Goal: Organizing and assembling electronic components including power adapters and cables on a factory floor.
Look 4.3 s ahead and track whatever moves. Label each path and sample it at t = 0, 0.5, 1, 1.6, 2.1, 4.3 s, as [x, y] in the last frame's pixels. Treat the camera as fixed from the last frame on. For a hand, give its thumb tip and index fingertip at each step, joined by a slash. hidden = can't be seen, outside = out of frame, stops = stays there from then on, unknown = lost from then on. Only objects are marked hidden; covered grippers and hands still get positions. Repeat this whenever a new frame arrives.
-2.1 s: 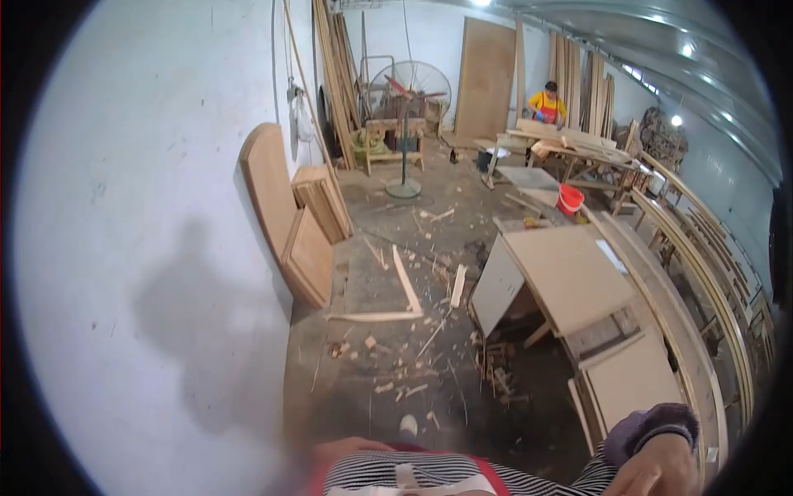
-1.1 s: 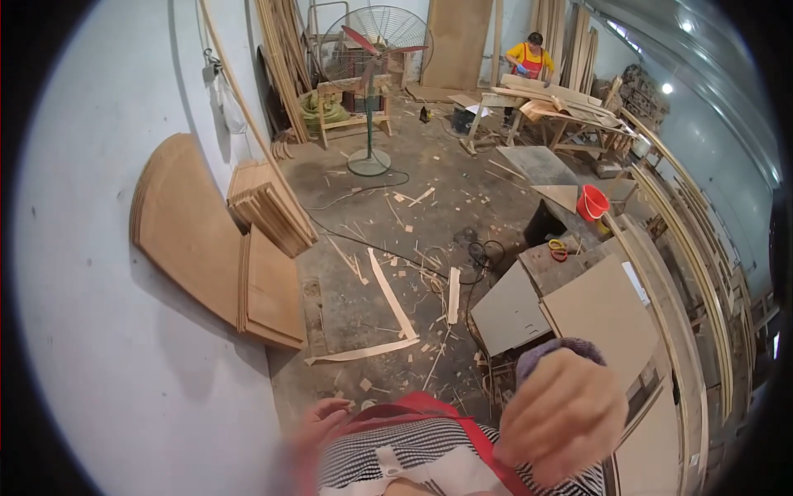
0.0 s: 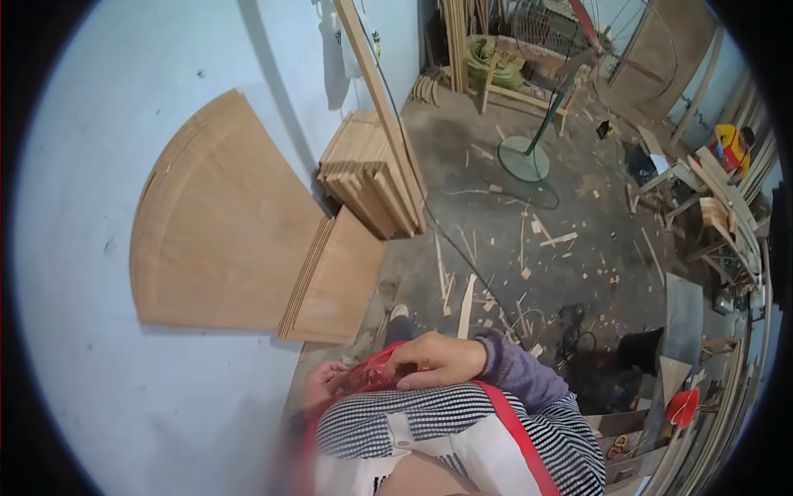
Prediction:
left hand: [344, 375]/[346, 372] [403, 229]/[405, 228] [452, 164]/[452, 166] [422, 107]/[417, 109] [399, 78]/[401, 80] [356, 69]/[354, 75]
right hand: [405, 384]/[395, 375] [473, 230]/[464, 231] [493, 142]/[484, 143] [387, 24]/[385, 24] [348, 37]/[346, 44] [364, 55]/[356, 63]

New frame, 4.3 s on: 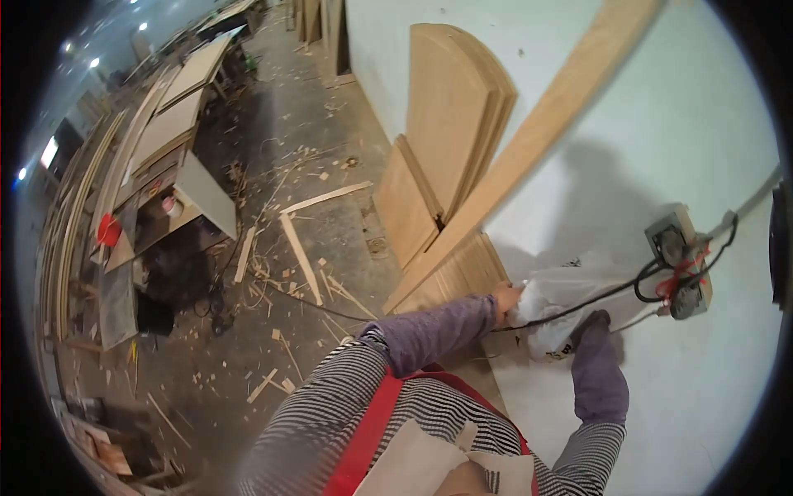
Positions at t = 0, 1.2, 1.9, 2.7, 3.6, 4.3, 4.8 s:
white plastic bag: [560, 310] [554, 286] [556, 293] [536, 290] hidden hidden hidden
clear packet of orange snacks: hidden [616, 337] [614, 342] [476, 341] hidden [242, 114] hidden
left hand: [530, 287]/[531, 291] [500, 263]/[504, 266] [491, 273]/[495, 275] [440, 295]/[443, 305] [226, 215]/[230, 214] [241, 117]/[241, 117] [246, 74]/[246, 72]
right hand: [541, 306]/[537, 286] [608, 342]/[628, 336] [607, 346]/[627, 343] [479, 355]/[511, 320] [242, 216]/[243, 216] [244, 114]/[245, 114] [250, 71]/[251, 72]

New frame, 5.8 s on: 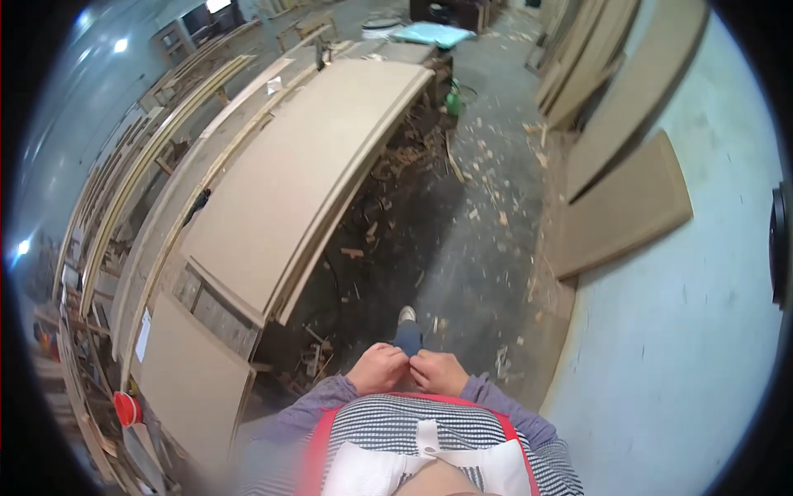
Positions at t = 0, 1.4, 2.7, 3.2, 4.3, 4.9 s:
clear packet of orange snacks: hidden hidden [507, 78] [500, 96] [495, 86] [492, 84]
left hand: [404, 371]/[404, 365] [493, 109]/[492, 108] [508, 76]/[498, 76] [504, 90]/[494, 91] [502, 82]/[492, 83] [498, 80]/[490, 82]
right hand: [414, 372]/[419, 368] [495, 98]/[493, 96] [513, 80]/[504, 79] [503, 94]/[497, 98] [483, 83]/[486, 88] [480, 80]/[482, 85]

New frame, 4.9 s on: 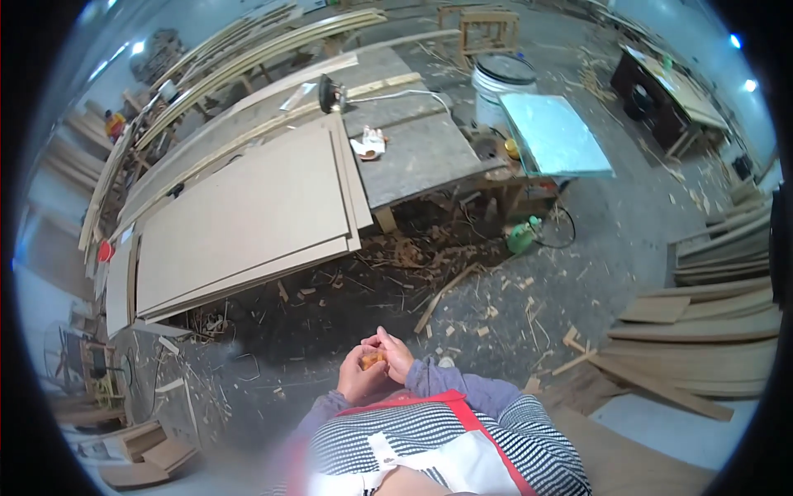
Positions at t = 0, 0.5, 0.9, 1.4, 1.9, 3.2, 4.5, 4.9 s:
clear packet of orange snacks: [370, 360] [377, 352] [419, 333] [422, 260] [429, 220] [461, 178] hidden [414, 169]
left hand: [384, 364]/[374, 353] [392, 353]/[390, 345] [412, 322]/[410, 314] [422, 257]/[416, 245] [432, 218]/[429, 207] [469, 171]/[465, 170] [415, 177]/[412, 180] [410, 176]/[409, 176]
right hand: [379, 330]/[368, 341] [386, 336]/[375, 340] [423, 325]/[419, 314] [438, 248]/[432, 243] [443, 209]/[439, 207] [474, 173]/[467, 173] [416, 184]/[416, 187] [416, 169]/[415, 166]

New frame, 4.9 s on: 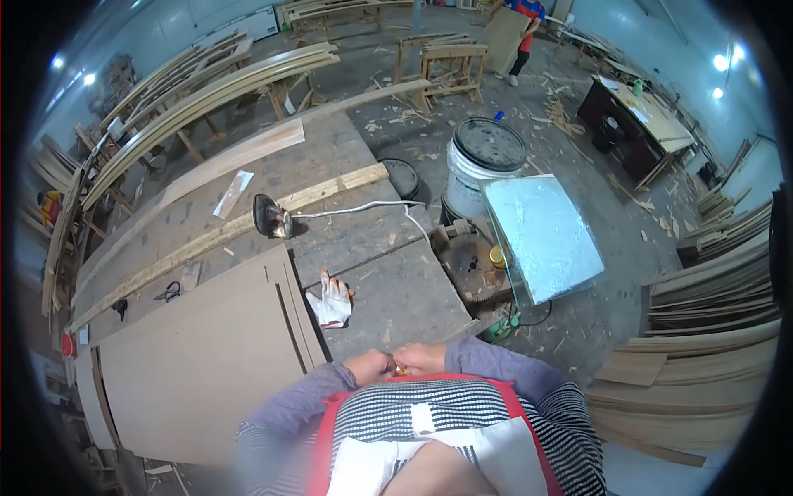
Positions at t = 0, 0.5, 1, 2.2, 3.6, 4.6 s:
clear packet of orange snacks: [399, 370] [390, 358] [412, 354] [408, 335] [396, 339] [389, 336]
left hand: [395, 382]/[393, 374] [395, 355]/[394, 342] [422, 361]/[408, 350] [414, 344]/[403, 329] [402, 335]/[394, 332] [393, 340]/[390, 327]
right hand: [402, 374]/[400, 367] [399, 347]/[395, 344] [413, 338]/[401, 345] [410, 334]/[398, 337] [410, 331]/[404, 326] [411, 331]/[403, 328]

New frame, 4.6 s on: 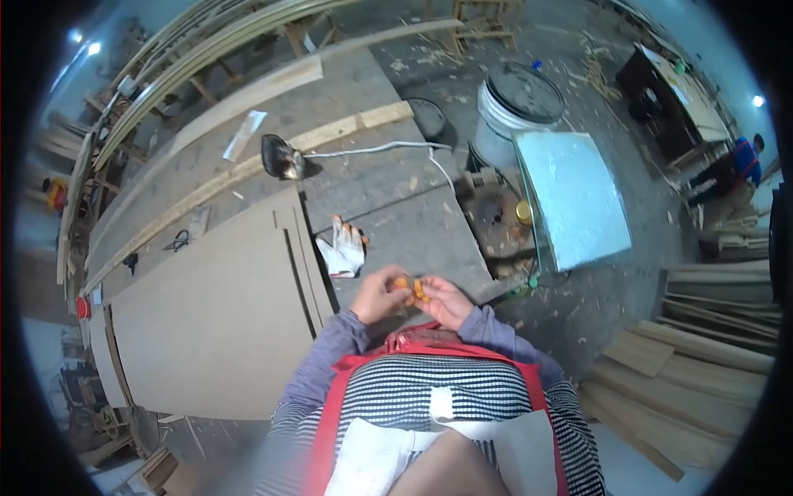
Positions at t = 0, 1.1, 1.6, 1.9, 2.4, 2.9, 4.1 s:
clear packet of orange snacks: [404, 290] [373, 239] [380, 225] [380, 225] [380, 225] [380, 225] hidden
small orange snack piece: hidden [442, 170] [495, 198] [531, 193] [534, 210] hidden hidden
white power cord of the iron: [398, 144] [398, 144] [398, 144] [398, 144] [398, 144] [404, 153] [467, 146]
left hand: [408, 296]/[406, 282] [364, 229]/[356, 223] [455, 259]/[458, 246] [461, 259]/[462, 250] [480, 269]/[476, 261] [602, 236]/[613, 219] [449, 143]/[449, 132]
right hand: [427, 287]/[420, 283] [607, 283]/[420, 349] [547, 315]/[541, 307] [530, 334]/[530, 337] [480, 290]/[479, 292] [450, 215]/[448, 213] [497, 69]/[481, 70]

